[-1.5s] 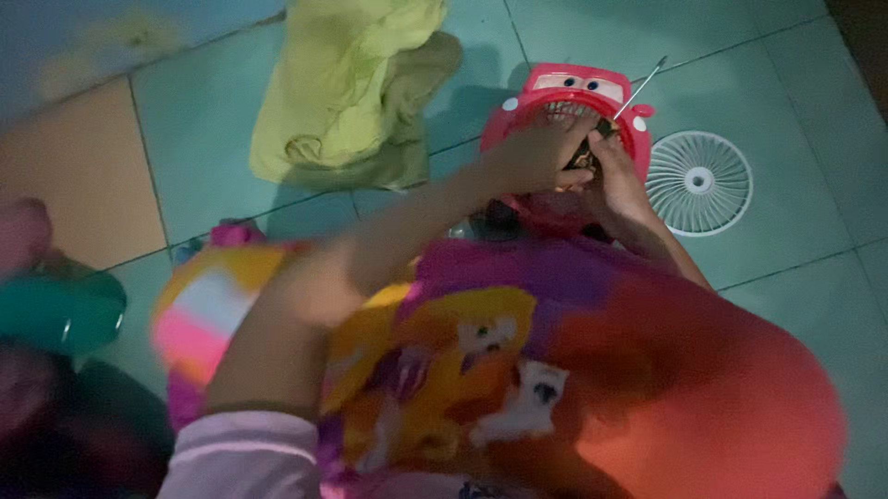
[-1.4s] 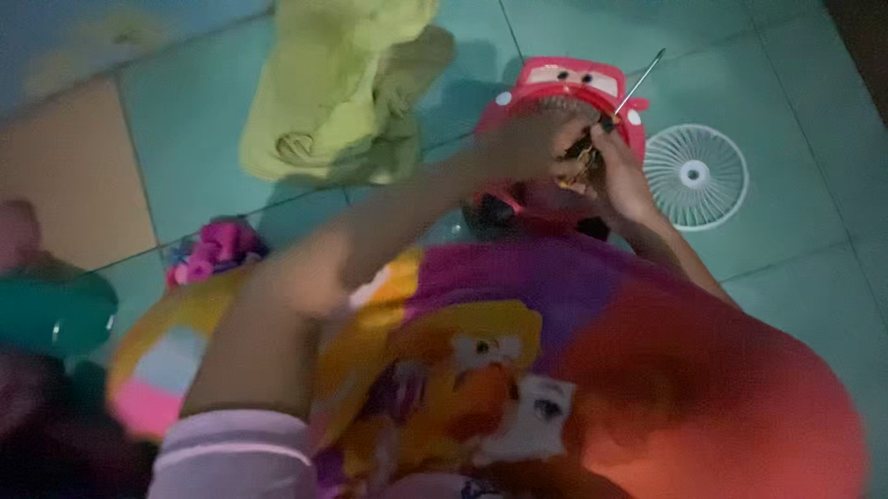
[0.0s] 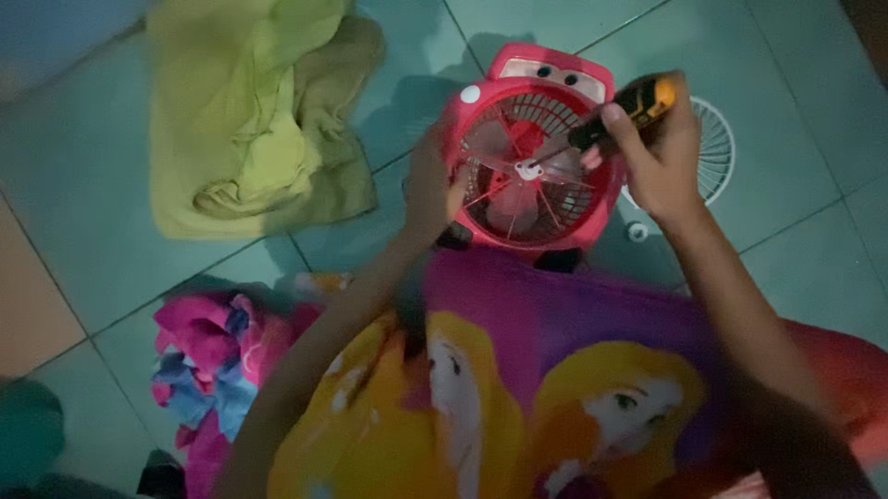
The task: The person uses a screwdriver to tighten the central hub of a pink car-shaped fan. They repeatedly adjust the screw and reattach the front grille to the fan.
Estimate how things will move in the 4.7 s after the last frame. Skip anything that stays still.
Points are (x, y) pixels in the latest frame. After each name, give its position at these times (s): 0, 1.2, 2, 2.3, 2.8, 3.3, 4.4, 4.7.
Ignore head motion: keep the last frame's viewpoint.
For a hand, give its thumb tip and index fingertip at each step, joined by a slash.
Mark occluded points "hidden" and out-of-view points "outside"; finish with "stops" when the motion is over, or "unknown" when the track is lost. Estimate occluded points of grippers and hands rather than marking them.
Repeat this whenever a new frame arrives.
black and orange screwdriver: (610, 122) (586, 135) (557, 114) (578, 133) (543, 163) (566, 168) (540, 161) (548, 160)
right hand: (611, 105)/(629, 97) (570, 132)/(602, 116) (572, 112)/(557, 76) (559, 125)/(609, 105) (531, 176)/(525, 147) (539, 154)/(572, 126) (545, 164)/(570, 121) (550, 169)/(570, 121)

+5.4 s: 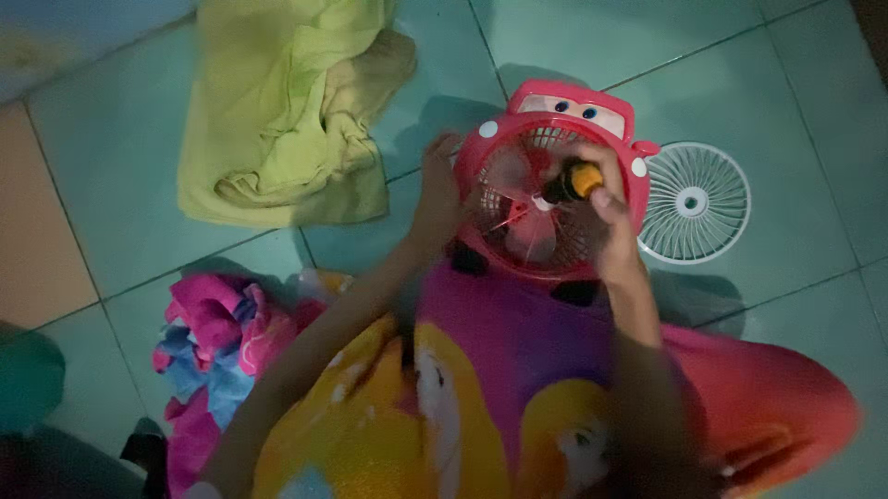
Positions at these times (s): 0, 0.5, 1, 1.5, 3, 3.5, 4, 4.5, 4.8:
black and orange screwdriver: (573, 184) (557, 197) (565, 179) (571, 193) (564, 167) (554, 171) (577, 191) (562, 196) (711, 179)
right hand: (591, 193)/(580, 153) (540, 207)/(583, 172) (554, 188)/(567, 158) (589, 204)/(578, 167) (587, 170)/(578, 131) (548, 178)/(541, 153) (545, 189)/(586, 163) (550, 218)/(579, 178) (712, 167)/(758, 159)

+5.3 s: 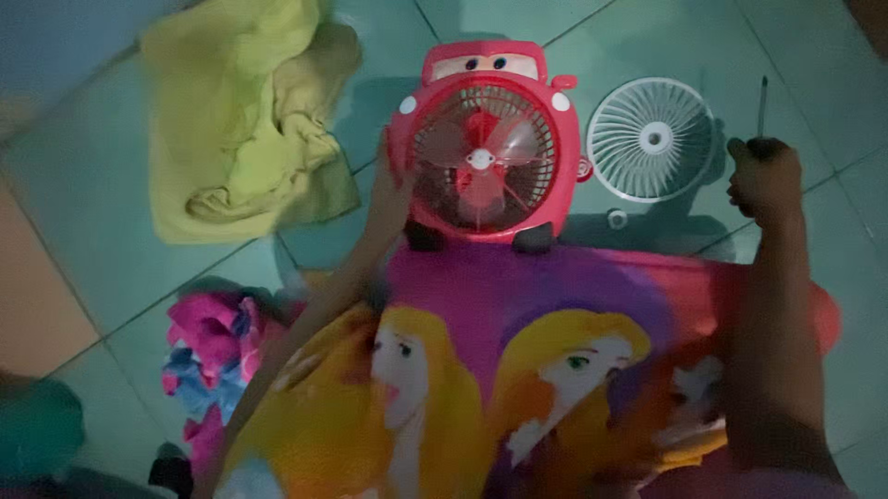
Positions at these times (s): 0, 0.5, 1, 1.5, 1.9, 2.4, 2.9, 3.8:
pink car-shaped fan: (481, 148) (478, 155) (476, 149) (479, 152) (485, 162) (496, 164) (486, 169) (492, 160)
black and orange screwdriver: (759, 155) (725, 182) stops
white round fan grille: (653, 139) (653, 139) (653, 139) (643, 144) (715, 102) (525, 160) (508, 176) (486, 170)
left hand: (418, 168)/(384, 132) (408, 168)/(379, 137) (408, 165)/(383, 139) (414, 162)/(375, 138) (408, 154)/(405, 115) (478, 176)/(477, 159) (468, 175)/(458, 156) (446, 153)/(431, 130)
right hand: (732, 147)/(740, 169) (705, 176)/(756, 167) (608, 213)/(649, 136) (611, 211)/(646, 136) (633, 185)/(721, 105) (504, 229)/(534, 162) (500, 207)/(513, 180) (665, 180)/(664, 193)

